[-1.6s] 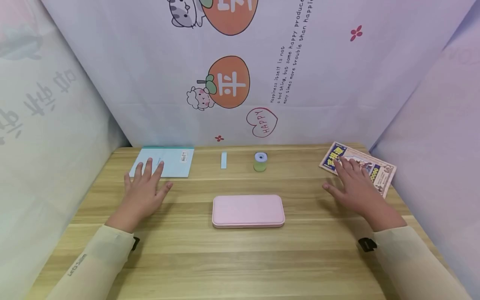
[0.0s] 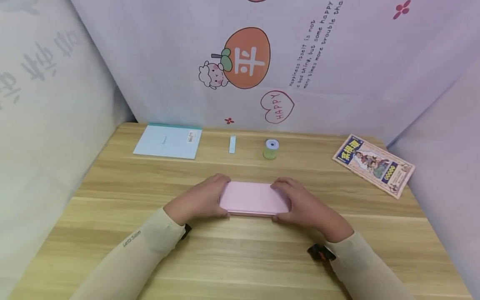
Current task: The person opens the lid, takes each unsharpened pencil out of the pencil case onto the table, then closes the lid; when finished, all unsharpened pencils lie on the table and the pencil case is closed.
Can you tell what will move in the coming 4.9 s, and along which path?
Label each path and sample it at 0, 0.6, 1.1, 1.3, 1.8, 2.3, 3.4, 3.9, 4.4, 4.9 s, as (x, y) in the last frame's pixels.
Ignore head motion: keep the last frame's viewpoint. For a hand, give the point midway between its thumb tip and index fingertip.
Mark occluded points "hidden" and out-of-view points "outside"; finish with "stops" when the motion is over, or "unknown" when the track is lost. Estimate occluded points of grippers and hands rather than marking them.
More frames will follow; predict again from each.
pink pencil case: (253, 198) (254, 198) (254, 200) (254, 200) (255, 199) (255, 199) (257, 197) (256, 188) stops
right hand: (276, 202) (276, 203) (277, 203) (276, 203) (278, 203) (277, 202) (281, 191) (287, 164) (287, 162) (291, 166)

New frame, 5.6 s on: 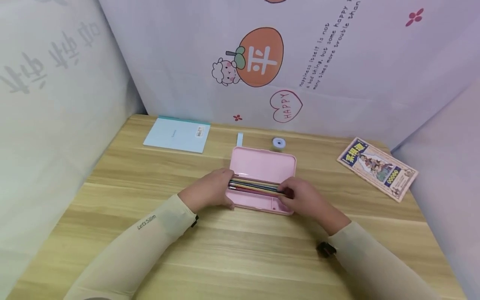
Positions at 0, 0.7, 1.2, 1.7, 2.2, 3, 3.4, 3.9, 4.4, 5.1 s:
gold pencil with white eraser: (261, 190) (261, 189) (262, 187) (263, 187) (263, 186) (287, 181) (341, 171) (347, 186) stops
right hand: (283, 196) (283, 197) (285, 196) (285, 195) (285, 194) (309, 187) (364, 181) (365, 192) (363, 196) (324, 191)

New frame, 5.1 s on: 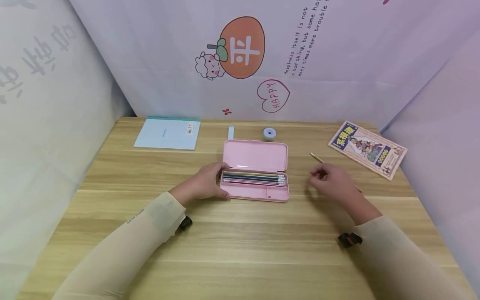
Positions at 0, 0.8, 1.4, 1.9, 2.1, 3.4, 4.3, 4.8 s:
red striped pencil with white eraser: hidden (251, 183) (253, 181) (263, 178) (279, 176) (347, 170) (339, 171) (339, 171)
right hand: (315, 177) (276, 189) (275, 188) (288, 182) (301, 178) (363, 180) (342, 178) (291, 184)

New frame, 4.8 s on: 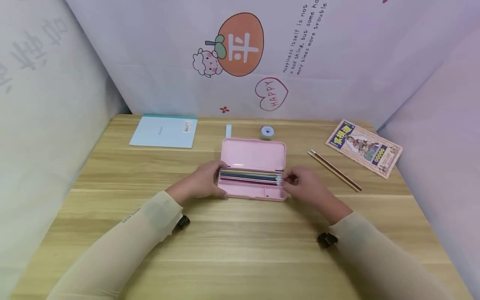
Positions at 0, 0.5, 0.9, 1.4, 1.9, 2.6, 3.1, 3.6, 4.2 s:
dark red pencil: hidden (249, 182) (249, 182) (249, 182) (250, 183) (251, 181) (258, 169) (300, 160) (344, 162)
right hand: (289, 183) (277, 188) (276, 188) (274, 189) (272, 189) (270, 185) (281, 175) (321, 168) (362, 172)

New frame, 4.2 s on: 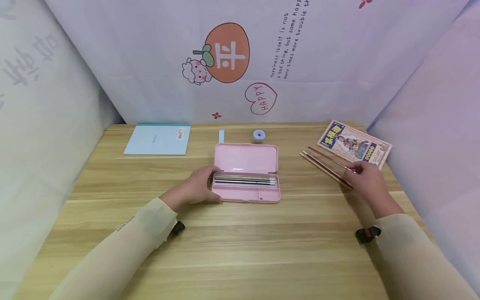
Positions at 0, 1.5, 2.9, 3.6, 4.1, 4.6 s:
silver striped pencil: hidden hidden hidden (245, 186) (246, 183) (268, 168)
right hand: (351, 170) (320, 173) (264, 185) (265, 189) (267, 186) (288, 174)

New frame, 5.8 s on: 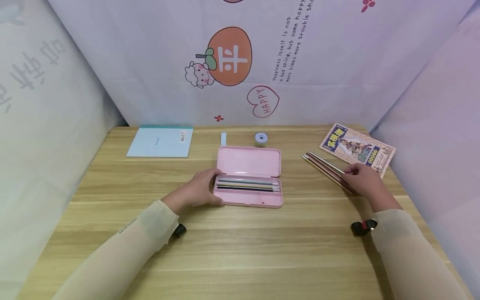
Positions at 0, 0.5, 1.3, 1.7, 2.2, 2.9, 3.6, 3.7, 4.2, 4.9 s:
yellow pencil: (247, 186) (247, 186) (247, 186) (247, 186) (247, 186) (245, 188) (246, 188) (246, 187) (247, 184) (266, 171)
right hand: (349, 174) (348, 173) (305, 175) (273, 189) (268, 191) (265, 190) (265, 191) (265, 191) (267, 186) (288, 177)

